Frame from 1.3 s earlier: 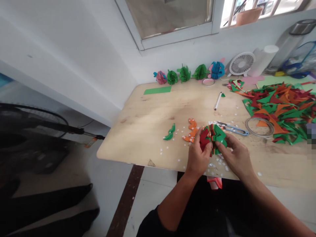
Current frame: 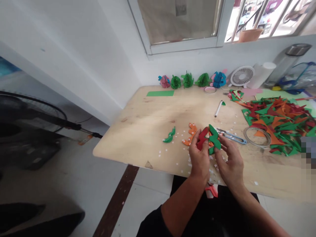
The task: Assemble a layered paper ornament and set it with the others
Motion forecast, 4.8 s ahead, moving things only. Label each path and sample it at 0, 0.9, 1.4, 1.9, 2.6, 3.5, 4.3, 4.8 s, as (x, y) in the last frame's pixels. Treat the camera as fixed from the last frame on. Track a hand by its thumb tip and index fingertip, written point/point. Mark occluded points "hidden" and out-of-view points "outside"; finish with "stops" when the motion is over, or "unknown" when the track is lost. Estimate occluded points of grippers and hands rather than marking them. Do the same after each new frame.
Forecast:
red and green layered paper ornament: (209, 139) (209, 139) (207, 138) (206, 137) (206, 137) (208, 141) (215, 146) (217, 144)
left hand: (208, 141)/(200, 130) (208, 138)/(201, 129) (206, 139)/(199, 129) (206, 138)/(201, 130) (215, 146)/(200, 128) (207, 152)/(199, 130) (214, 161)/(206, 134) (214, 161)/(214, 139)
right hand: (216, 149)/(218, 136) (218, 150)/(215, 140) (214, 151)/(211, 140) (213, 150)/(210, 140) (215, 155)/(215, 138) (220, 154)/(226, 135) (221, 143)/(219, 130) (224, 141)/(223, 126)

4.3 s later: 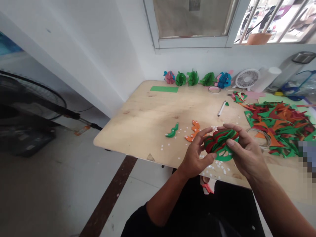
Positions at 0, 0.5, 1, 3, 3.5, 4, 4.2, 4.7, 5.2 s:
red and green layered paper ornament: (221, 142) (223, 140) (222, 139) (214, 149) (217, 149) (218, 152) (218, 153) (220, 151) (210, 112)
left hand: (219, 155)/(213, 130) (218, 155)/(221, 134) (216, 152)/(221, 138) unknown
right hand: (227, 139)/(224, 127) (230, 138)/(228, 123) (228, 139)/(229, 124) (213, 157)/(225, 134) (221, 150)/(222, 134) (225, 155)/(226, 136) (228, 162)/(231, 141) (226, 155)/(223, 142) (216, 115)/(211, 104)

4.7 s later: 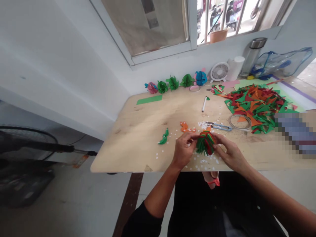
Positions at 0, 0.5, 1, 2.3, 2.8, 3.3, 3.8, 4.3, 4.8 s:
red and green layered paper ornament: (206, 143) (190, 111) (189, 115) (189, 115) (189, 115) (190, 114) (191, 114) (190, 115) (190, 117)
left hand: (197, 140)/(201, 137) (181, 113)/(185, 107) (181, 119)/(182, 112) (179, 120)/(181, 111) (178, 112)/(181, 110) (185, 107)/(188, 107) (186, 107)/(192, 107) (185, 108)/(190, 111) (191, 110)/(186, 112)
right hand: (213, 145)/(208, 134) (197, 111)/(190, 102) (199, 116)/(195, 106) (200, 115)/(197, 113) (206, 120)/(202, 117) (211, 136)/(207, 133) (212, 140)/(207, 138) (212, 142)/(208, 141) (213, 142)/(208, 140)

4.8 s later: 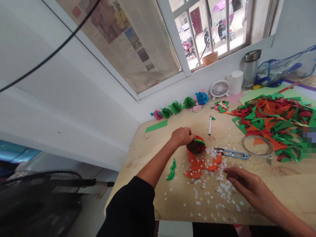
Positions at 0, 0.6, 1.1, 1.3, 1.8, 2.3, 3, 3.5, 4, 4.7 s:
red and green layered paper ornament: (196, 145) (196, 144) (195, 144) (192, 139) (194, 141) (190, 137) (182, 110) stops
left hand: (195, 136)/(191, 139) (185, 139)/(187, 135) (195, 152)/(191, 136) (190, 146)/(189, 132) (193, 154)/(187, 135) (190, 144)/(188, 131) (182, 115)/(177, 107) (181, 117)/(179, 112) (181, 117)/(179, 114) (182, 116)/(180, 116)
right hand: (229, 178)/(222, 173) (217, 159)/(211, 152) (202, 149)/(196, 136) (198, 141)/(193, 131) (203, 145)/(199, 131) (198, 138)/(192, 129) (186, 111)/(186, 104) stops

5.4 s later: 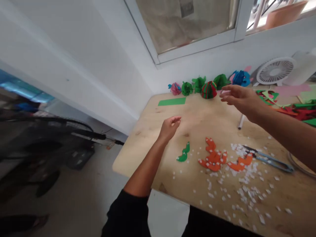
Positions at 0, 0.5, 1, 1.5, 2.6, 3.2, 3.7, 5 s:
curved green paper cutout: (184, 153) (187, 143) (216, 150) (212, 139) (213, 137) hidden hidden (218, 162)
bunch of orange paper cutouts: (213, 157) (213, 157) (214, 148) hidden (220, 160) (214, 169) (225, 160) (232, 172)
curved orange paper cutout: (241, 163) (241, 163) (241, 163) (241, 163) (233, 149) (246, 159) (243, 185) (255, 206)
left hand: (180, 123)/(182, 119) (185, 153)/(187, 151) (225, 163)/(221, 145) (219, 145)/(225, 142) (237, 145)/(231, 139) (232, 155)/(232, 149) (245, 169)/(239, 171) (245, 184)/(250, 178)
right hand: (223, 97)/(218, 91) (295, 200)/(278, 177) (311, 226)/(286, 197) (315, 224)/(286, 196) (236, 155)/(232, 150) (247, 159)/(250, 164) (240, 174)/(242, 177) (248, 184)/(243, 185)

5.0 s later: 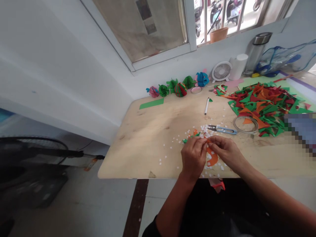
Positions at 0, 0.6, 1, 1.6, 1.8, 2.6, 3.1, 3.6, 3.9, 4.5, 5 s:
curved orange paper cutout: (212, 155) (214, 158) (216, 158) (216, 158) (217, 158) (211, 148) (213, 145) (210, 146) (210, 147) (209, 149) (211, 149)
left hand: (205, 144)/(208, 140) (207, 143)/(211, 142) (206, 143)/(210, 143) (207, 142)/(210, 144) (205, 143)/(206, 144) (210, 146)/(206, 147) (211, 151)/(211, 151) (208, 154)/(209, 154) (207, 155)/(208, 155) stops
right hand: (207, 144)/(206, 147) (210, 146)/(206, 148) (210, 146)/(207, 150) (211, 147)/(208, 151) (211, 147)/(209, 150) (212, 145)/(214, 149) (212, 145)/(214, 151) (210, 148)/(211, 153) (209, 148)/(211, 154) (208, 150)/(209, 153) (210, 150)/(210, 152)

